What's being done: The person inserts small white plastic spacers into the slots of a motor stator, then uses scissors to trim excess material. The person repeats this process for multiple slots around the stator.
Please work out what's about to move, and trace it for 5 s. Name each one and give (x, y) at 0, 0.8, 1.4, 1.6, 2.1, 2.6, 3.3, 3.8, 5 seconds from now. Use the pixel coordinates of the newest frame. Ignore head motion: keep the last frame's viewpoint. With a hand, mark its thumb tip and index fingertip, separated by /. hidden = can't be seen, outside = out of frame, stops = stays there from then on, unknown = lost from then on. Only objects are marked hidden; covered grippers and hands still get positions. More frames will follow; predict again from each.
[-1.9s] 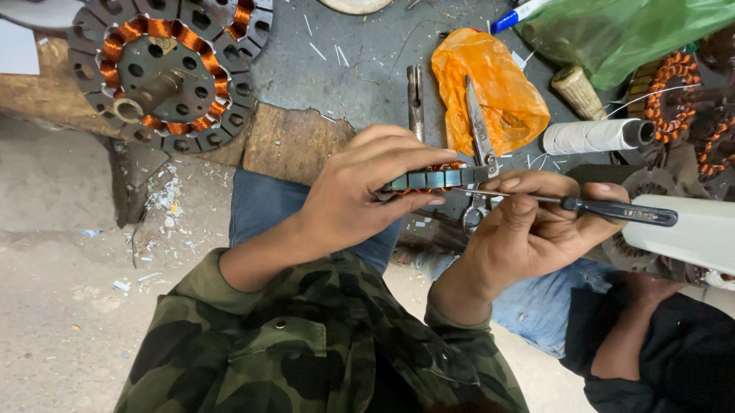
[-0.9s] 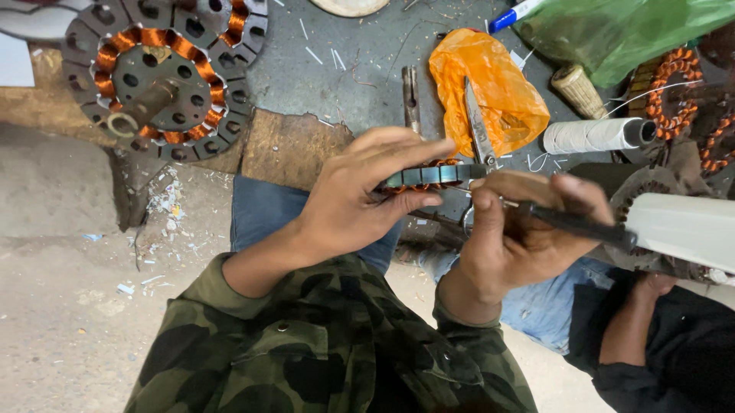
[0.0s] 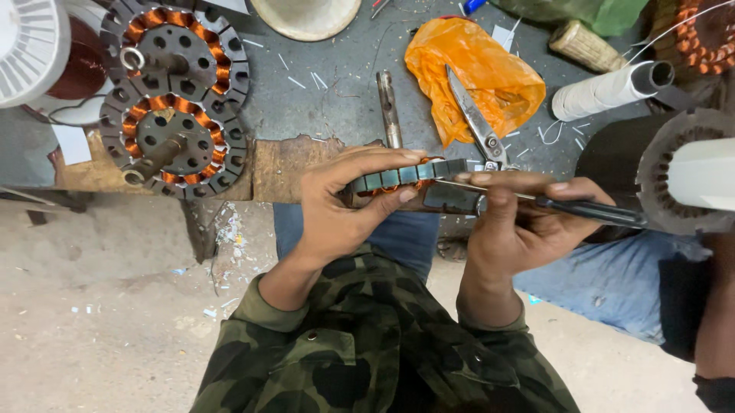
copper-wound stator with shaft: (404, 177) (388, 144) (406, 149) stops
black-handled screwdriver: (554, 204) (553, 127) (555, 135) stops
large steel scissors: (490, 143) (490, 143) (491, 150) (499, 146) (556, 230) (461, 268) (482, 240) (483, 241) (517, 143)
white plastic strip: hidden (495, 180) (495, 180) (503, 181) (511, 218) (512, 206) (526, 179) (518, 144) (518, 144)
small white plastic spacer: hidden hidden hidden hidden hidden hidden hidden (496, 199) (439, 224)
left hand: (411, 191)/(412, 161) (386, 137)/(379, 108) (449, 238)/(463, 206) (451, 218)/(479, 181) (471, 218)/(494, 212) (474, 206)/(478, 188) (494, 209)/(496, 180) (496, 209)/(503, 169) (428, 226)/(438, 211)
right hand: (503, 185)/(554, 191) (542, 148)/(563, 127) (498, 217)/(506, 168) (502, 217)/(522, 155) (537, 253)/(592, 228) (446, 321)/(453, 253) (442, 278)/(470, 223) (468, 299)/(477, 217) (516, 198)/(534, 158)

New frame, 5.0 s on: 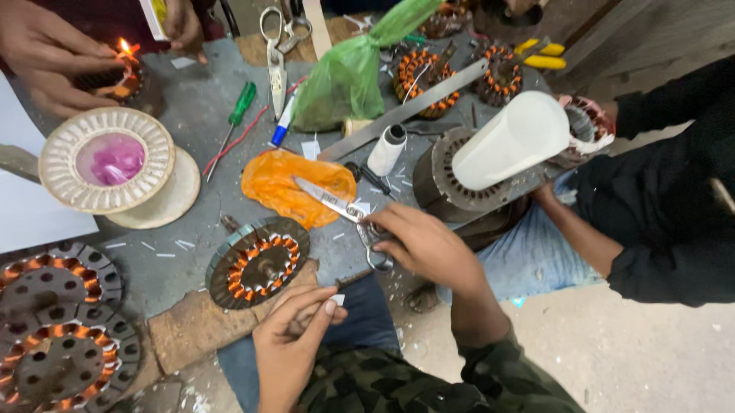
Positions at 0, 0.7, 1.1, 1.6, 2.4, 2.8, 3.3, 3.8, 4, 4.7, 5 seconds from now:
copper-wound stator with shaft: (257, 263) (246, 260) (272, 280) (278, 297) (287, 300) (283, 302) (282, 298) (282, 300) (284, 299) (296, 323) (296, 327)
small white plastic spacer: (336, 301) (362, 268) (335, 282) (305, 299) (308, 301) (301, 305) (290, 293) (290, 295) hidden hidden hidden
left hand: (329, 307)/(330, 291) (258, 276)/(169, 244) (280, 302)/(256, 269) (288, 322)/(259, 279) (293, 317)/(278, 283) (291, 320)/(276, 285) (294, 315)/(277, 280) (296, 315)/(278, 280) (295, 318)/(280, 283) (308, 341)/(276, 304) (306, 346)/(283, 314)
right hand: (373, 250)/(365, 218) (369, 267)/(371, 259) (339, 283)/(344, 282) (319, 299)/(308, 300) (307, 313)/(301, 304) (310, 316)/(293, 308) (322, 323)/(295, 299) (322, 321)/(292, 298) (317, 305)/(292, 296) (309, 321)/(314, 301) (318, 317)/(318, 307)

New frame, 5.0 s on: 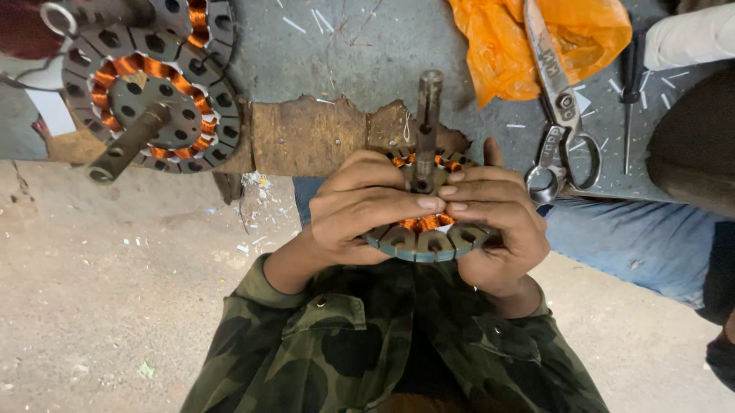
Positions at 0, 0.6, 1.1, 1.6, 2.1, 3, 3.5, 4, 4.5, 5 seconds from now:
copper-wound stator with shaft: (425, 212) (423, 190) (433, 171) (441, 169) (438, 167) (432, 172) (412, 114) (410, 125) (423, 124) (423, 124)
black-handled screwdriver: (630, 92) (630, 92) (669, 194) (643, 223) (569, 264) (620, 157) (645, 103) (652, 97) stops
large steel scissors: (564, 106) (564, 106) (564, 106) (564, 106) (564, 106) (564, 106) (564, 106) (568, 115) (681, 201) (525, 245)
white plastic strip: (581, 102) (581, 102) (581, 102) (581, 102) (581, 102) (581, 102) (581, 102) (581, 102) (577, 115) (529, 187)
left hand: (428, 243)/(430, 201) (411, 188)/(399, 153) (451, 195)/(454, 145) (452, 200)/(461, 140) (455, 194)/(457, 143) (441, 189)/(445, 148) (415, 109)/(410, 75) (405, 137)/(358, 72) (524, 199)/(571, 151) (496, 197)/(507, 176)
right hand: (453, 215)/(462, 206) (616, 141)/(641, 122) (659, 168)/(665, 176) (574, 202)/(653, 196) (501, 196)/(553, 230) (496, 208)/(512, 201) (626, 124)/(660, 101) (553, 188)/(602, 123) (620, 228)/(723, 202) (478, 249)/(517, 225)

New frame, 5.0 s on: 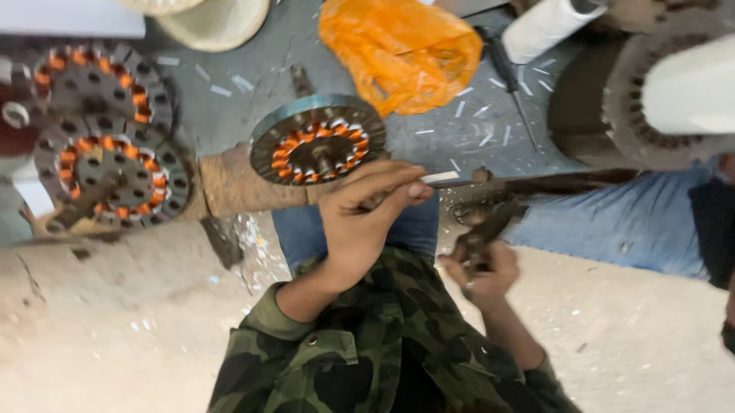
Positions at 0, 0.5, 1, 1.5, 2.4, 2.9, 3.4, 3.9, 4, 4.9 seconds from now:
copper-wound stator with shaft: (317, 140) (317, 140) (317, 140) (317, 140) (317, 140) (317, 140) (322, 127) (333, 185) (334, 188) (338, 194)
large steel scissors: (480, 239) (445, 218) (451, 211) (446, 216) (463, 116) (441, 110) stops
white plastic strip: (440, 177) (445, 181) (438, 177) (478, 81) stops
small white plastic spacer: hidden hidden hidden (432, 181) (429, 206) (413, 187) (421, 170) (352, 204) stops
left hand: (415, 192)/(418, 171) (433, 189)/(434, 157) (436, 184)/(435, 150) (431, 191)/(429, 145) (424, 209)/(431, 194) (411, 197)/(415, 174) (319, 140)/(308, 94) (336, 214)/(320, 170) (337, 215)/(323, 175) (340, 218)/(333, 180)
right hand: (441, 253)/(469, 222) (433, 285)/(436, 205) (420, 263)/(445, 201) (434, 281)/(443, 197) (440, 164)/(487, 96) (423, 192)/(426, 180) (427, 174)/(440, 150) (358, 210)/(353, 216) (368, 212)/(353, 215) (364, 227)/(348, 218)

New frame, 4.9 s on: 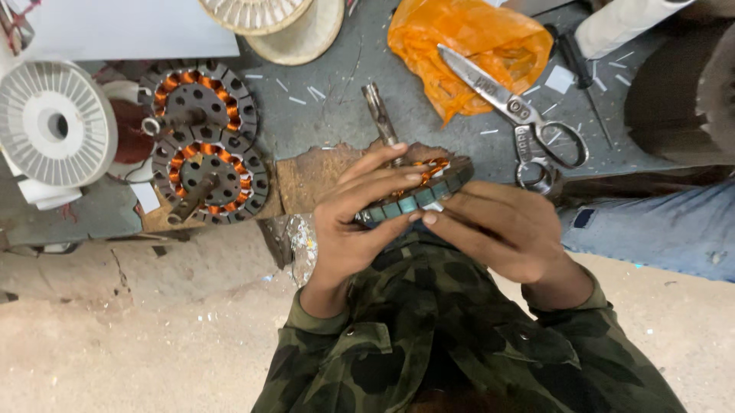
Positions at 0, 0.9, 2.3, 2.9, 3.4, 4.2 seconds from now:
copper-wound stator with shaft: (413, 193) (408, 190) (422, 217) (430, 225) (402, 189) (417, 168)
black-handled screwdriver: (581, 76) (581, 76) (581, 76) (581, 76) (581, 76) (610, 175)
left hand: (417, 216)/(414, 179) (410, 216)/(407, 177) (433, 240)/(412, 184) (424, 253)/(412, 203) (402, 200)/(377, 165) (429, 195)/(411, 147)
right hand: (441, 225)/(429, 215) (446, 231)/(428, 207) (444, 215)/(446, 187) (453, 225)/(455, 209) (570, 131)/(577, 106) (568, 177)/(608, 151)

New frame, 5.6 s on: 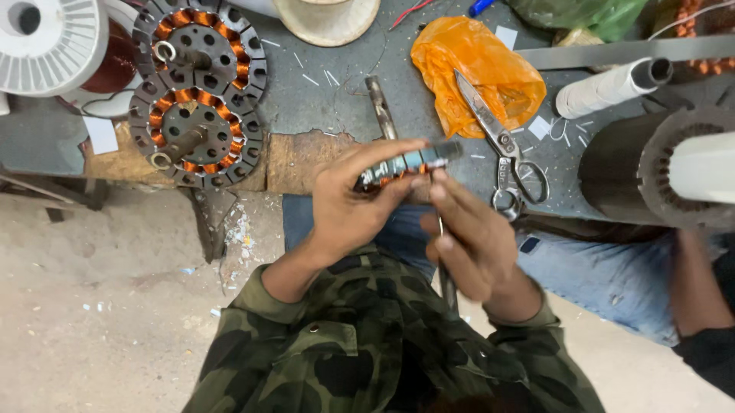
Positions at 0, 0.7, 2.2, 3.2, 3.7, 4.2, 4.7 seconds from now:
copper-wound stator with shaft: (405, 166) (399, 149) stops
black-handled screwdriver: (444, 262) (568, 150) stops
large steel scissors: (505, 142) (511, 152) (492, 254) (499, 239) (482, 242) (515, 235) (530, 156)
white plastic strip: (539, 127) (539, 127) (503, 218) (495, 215) (494, 211) (483, 214) (441, 243)
left hand: (415, 178)/(413, 142) (387, 153)/(344, 99) (487, 220)/(498, 206) (494, 221)/(489, 190) (492, 217)/(496, 186) (486, 222)/(495, 194) (435, 241)/(442, 232)
right hand: (443, 207)/(448, 171) (511, 217)/(520, 172) (460, 272)/(489, 241) (476, 294)/(498, 227) (452, 295)/(473, 236) (469, 252)/(524, 209) (505, 199)/(546, 146)

